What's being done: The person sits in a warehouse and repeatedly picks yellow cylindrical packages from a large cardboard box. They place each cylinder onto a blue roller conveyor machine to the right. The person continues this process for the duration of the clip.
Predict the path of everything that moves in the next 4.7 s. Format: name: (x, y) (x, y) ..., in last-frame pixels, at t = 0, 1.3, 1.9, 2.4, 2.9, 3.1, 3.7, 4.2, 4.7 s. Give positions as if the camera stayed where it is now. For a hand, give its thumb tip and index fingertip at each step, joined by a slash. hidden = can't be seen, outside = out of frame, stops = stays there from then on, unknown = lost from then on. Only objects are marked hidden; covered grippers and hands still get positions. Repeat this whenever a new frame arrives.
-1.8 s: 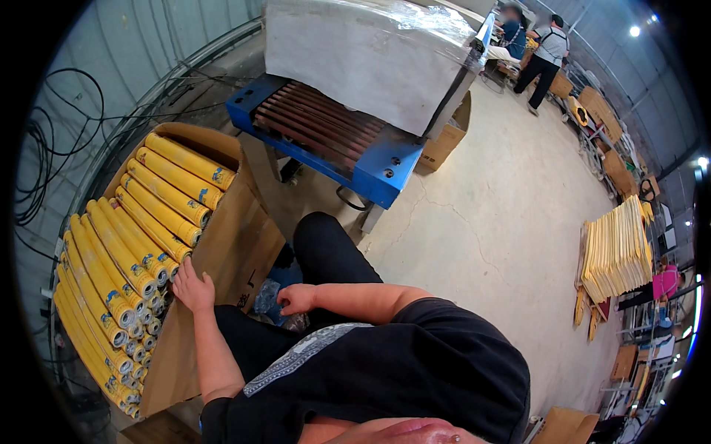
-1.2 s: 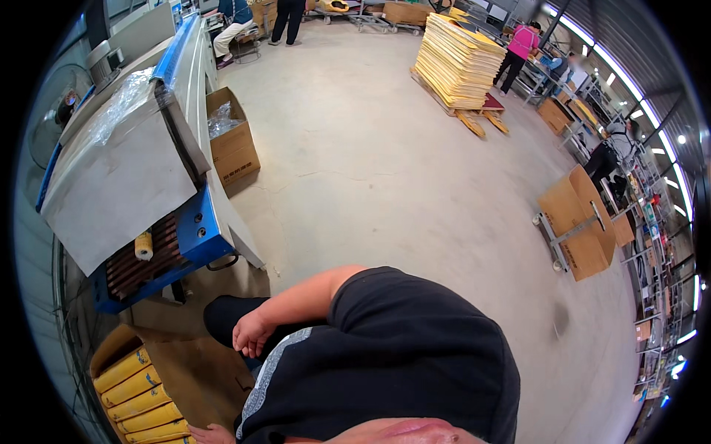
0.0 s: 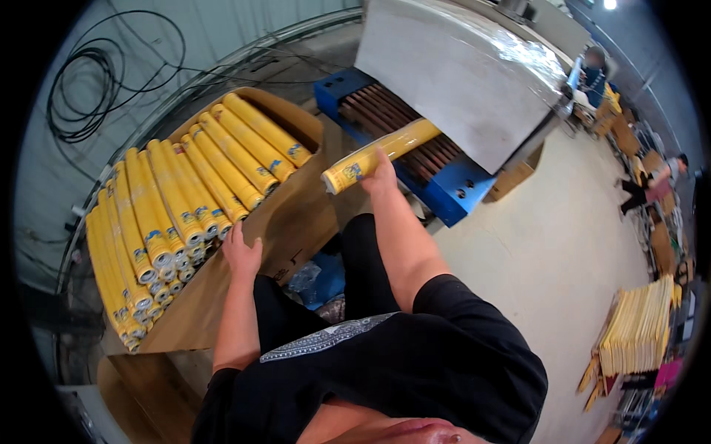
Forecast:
yellow wrapped roll: (381, 154) (193, 173) (199, 165) (192, 175) (190, 167) (180, 173) (188, 173) (195, 177) (195, 177)
yellow wrapped roll: hidden (403, 135) (399, 142) (307, 201) (218, 157) (204, 163) (209, 163) (214, 167) (214, 167)
left hand: (254, 241)/(236, 223) (232, 208)/(216, 194) (231, 200)/(213, 193) (225, 208)/(218, 197) (224, 186)/(208, 182) (233, 197)/(217, 192) (254, 206)/(228, 190) (252, 207)/(228, 192) (244, 209)/(237, 198)
right hand: (375, 148)/(365, 148) (372, 219)/(364, 218) (390, 139)/(381, 140) (329, 277)/(329, 257) (247, 193)/(248, 162) (245, 205)/(240, 171) (237, 196)/(241, 170) (363, 228)/(362, 217) (373, 221)/(379, 203)

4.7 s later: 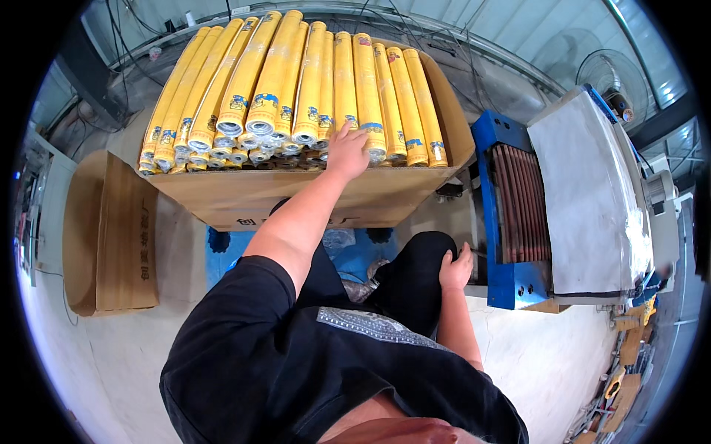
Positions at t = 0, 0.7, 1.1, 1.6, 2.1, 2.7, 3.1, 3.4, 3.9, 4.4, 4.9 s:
yellow wrapped roll: hidden (538, 225) (538, 225) (538, 225) (504, 220) (406, 77) (390, 86) (388, 91) stops
left hand: (363, 151)/(364, 137) (362, 148)/(365, 143) (361, 149)/(365, 145) (356, 146)/(358, 141) (356, 146)/(358, 143) (362, 151)/(365, 148) (364, 150)/(366, 148) (362, 150)/(365, 148) (361, 154)/(364, 148) (362, 155)/(366, 148) (365, 160)/(366, 155)
right hand: (446, 252)/(460, 244) (428, 254)/(443, 237) (430, 251)/(448, 239) (513, 242)/(494, 237) (468, 229)/(467, 223) (400, 142)/(420, 129) (389, 147)/(409, 123) (388, 156)/(407, 134) (397, 166)/(411, 146) (399, 167)/(413, 149) (404, 221)/(410, 205)

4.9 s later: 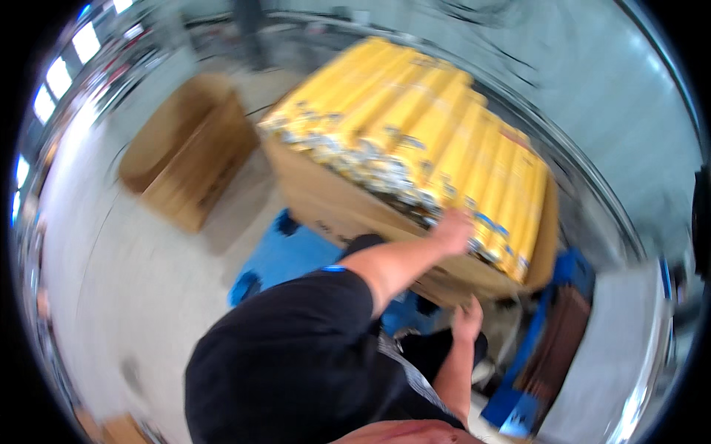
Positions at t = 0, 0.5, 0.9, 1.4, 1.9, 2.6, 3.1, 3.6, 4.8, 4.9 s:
yellow wrapped roll: hidden hidden hidden (556, 368) (556, 368) (535, 278) (521, 195) (517, 200) (523, 209) (523, 209)
left hand: (460, 240)/(463, 237) (467, 240)/(468, 234) (467, 239)/(468, 234) (458, 226)/(462, 224) (458, 226)/(461, 224) (462, 231)/(465, 231) (464, 236)/(464, 234) (469, 240)/(470, 235) (450, 236)/(452, 237) (450, 236)/(450, 238)
right hand: (459, 308)/(472, 297) (512, 335)/(510, 328) (518, 344)/(513, 335) (508, 357)/(505, 345) (543, 376)/(537, 355) (485, 296)/(493, 287) (502, 260)/(518, 244) (504, 268)/(526, 256) (501, 355)/(499, 350) (500, 355)/(498, 350)

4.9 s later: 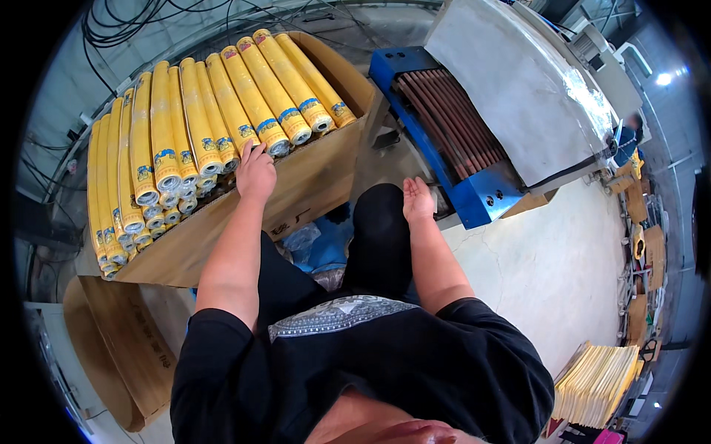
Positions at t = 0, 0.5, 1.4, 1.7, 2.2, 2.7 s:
right hand: (418, 179)/(414, 177) (401, 176)/(407, 172) (377, 189)/(381, 176) stops

